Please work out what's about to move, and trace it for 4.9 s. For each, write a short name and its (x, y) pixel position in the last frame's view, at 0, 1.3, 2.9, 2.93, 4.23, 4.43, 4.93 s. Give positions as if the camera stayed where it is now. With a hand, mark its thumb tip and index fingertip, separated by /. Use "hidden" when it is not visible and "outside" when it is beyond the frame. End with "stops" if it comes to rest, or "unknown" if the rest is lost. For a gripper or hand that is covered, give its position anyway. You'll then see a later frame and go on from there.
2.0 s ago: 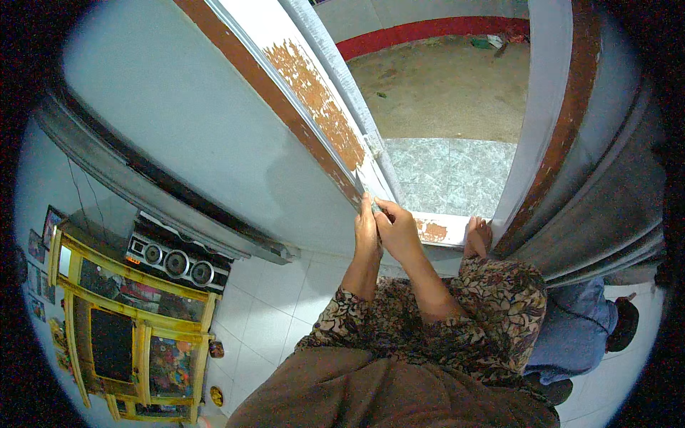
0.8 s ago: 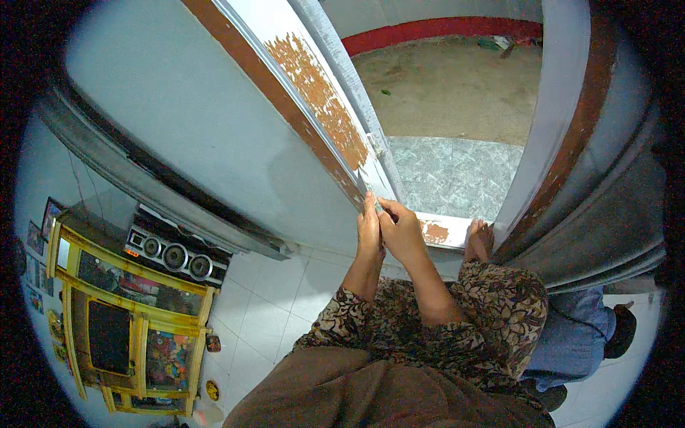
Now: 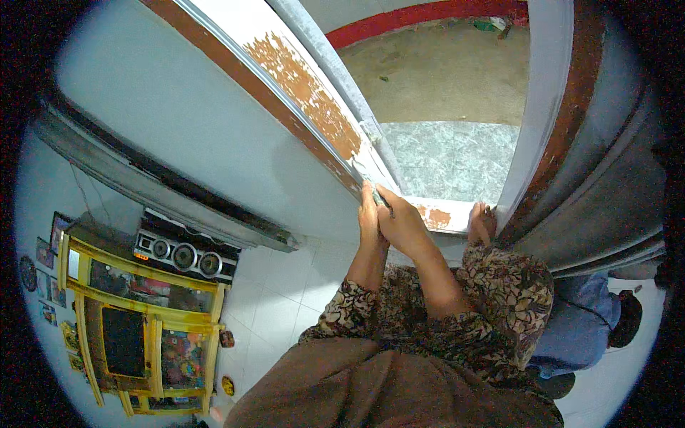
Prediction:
left hand: (360, 182)/(382, 187) (360, 177)/(379, 187) (362, 175)/(381, 189) (362, 175)/(381, 189) (351, 176)/(374, 183) (358, 174)/(377, 183) (346, 189)/(370, 198)
right hand: (380, 206)/(379, 188) (379, 204)/(376, 188) (380, 201)/(378, 188) (380, 201)/(378, 189) (370, 203)/(369, 185) (373, 198)/(369, 187) (361, 216)/(359, 190)

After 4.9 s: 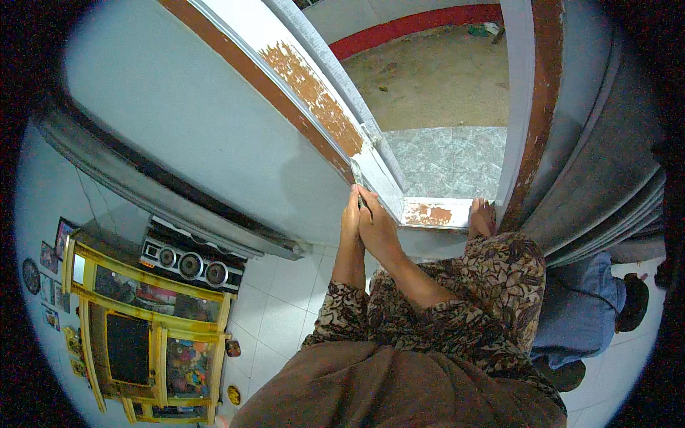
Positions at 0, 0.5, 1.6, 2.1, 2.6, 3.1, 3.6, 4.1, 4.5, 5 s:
metal paint scraper: (360, 183) (366, 185) (366, 188) (364, 185) (363, 185) (363, 182) (363, 182) (361, 183) (360, 181) (373, 175)
left hand: (349, 187)/(372, 196) (354, 189)/(379, 197) (355, 190)/(376, 196) (355, 191)/(376, 195) (351, 190)/(373, 196) (353, 184)/(375, 195) (356, 184)/(376, 196) (350, 186)/(373, 197) (350, 185)/(373, 197) (360, 178)/(377, 179)
right hand: (365, 209)/(362, 186) (370, 217)/(367, 194) (373, 217)/(370, 195) (374, 219)/(368, 197) (368, 219)/(364, 195) (371, 216)/(367, 194) (369, 214)/(369, 193) (367, 215)/(363, 192) (364, 215)/(362, 189) (382, 197)/(381, 175)

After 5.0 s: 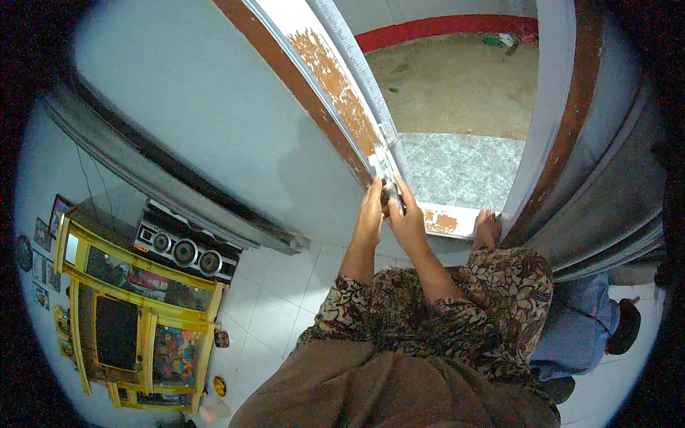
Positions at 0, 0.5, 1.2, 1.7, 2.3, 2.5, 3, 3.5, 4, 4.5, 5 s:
metal paint scraper: (386, 178) (379, 183) (381, 182) (381, 186) (382, 190) (382, 190) (382, 192) (380, 186) (381, 190) (380, 185) (381, 191)
left hand: (373, 179)/(389, 181) (372, 189)/(398, 190) (372, 188)/(396, 189) (371, 194)/(393, 194) stops
right hand: (394, 200)/(395, 177) (390, 209)/(389, 192) (389, 204)/(387, 189) (389, 207)/(387, 190) (390, 211)/(387, 196) stops

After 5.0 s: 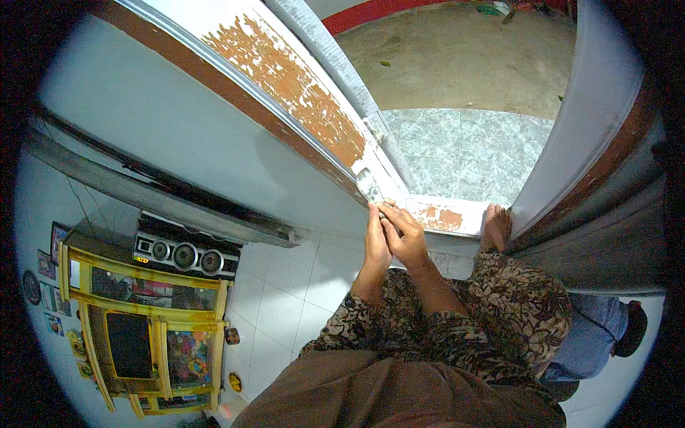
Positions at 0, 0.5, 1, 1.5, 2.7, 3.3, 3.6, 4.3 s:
left hand: (366, 203)/(390, 201) (366, 200)/(390, 200) (363, 200)/(386, 200) (360, 200)/(384, 200) (360, 204)/(381, 200) (354, 198)/(378, 193) (360, 207)/(381, 199) (353, 214)/(379, 216)
right hand: (385, 221)/(381, 203) (387, 220)/(383, 202) (384, 219)/(379, 201) (378, 220)/(376, 201) (375, 220)/(368, 198) (373, 214)/(367, 192) (373, 221)/(367, 199) (369, 230)/(362, 207)

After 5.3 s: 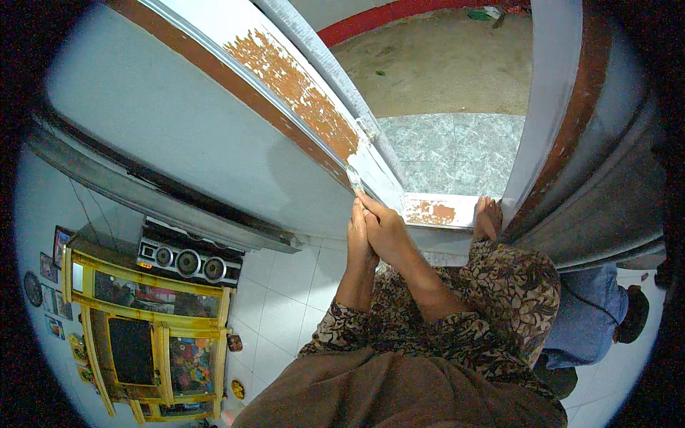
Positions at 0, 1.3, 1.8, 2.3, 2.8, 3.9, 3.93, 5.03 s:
left hand: (360, 202)/(373, 203) (359, 199)/(382, 201) (361, 192)/(382, 195) (363, 194)/(388, 197) stops
right hand: (368, 210)/(360, 191) (373, 213)/(364, 192) (372, 206)/(366, 184) (380, 209)/(372, 191) stops

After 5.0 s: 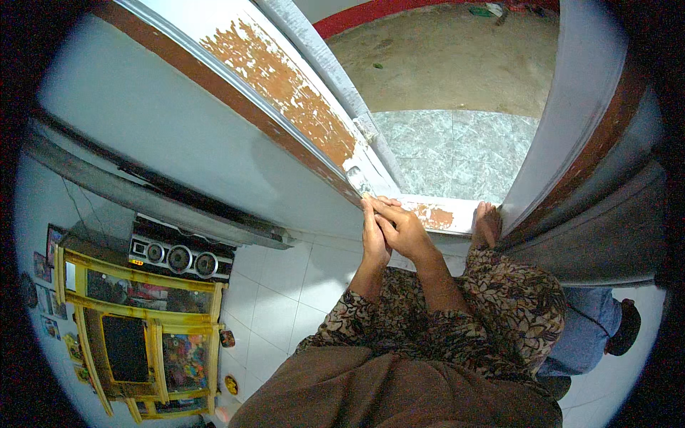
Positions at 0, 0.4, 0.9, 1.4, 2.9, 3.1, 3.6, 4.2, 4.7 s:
left hand: (359, 202)/(384, 203) (357, 200)/(383, 204) (356, 199)/(381, 200) (357, 200)/(383, 201) (355, 206)/(378, 205) (357, 206)/(379, 200) (355, 207)/(379, 205) (352, 205)/(373, 197) (349, 202)/(367, 196)
right hand: (380, 219)/(372, 200) (377, 218)/(369, 200) (371, 215)/(365, 194) (376, 217)/(369, 198) (369, 220)/(362, 199) (371, 216)/(366, 196) (370, 217)/(366, 198) (368, 216)/(363, 197) (366, 211)/(362, 191)

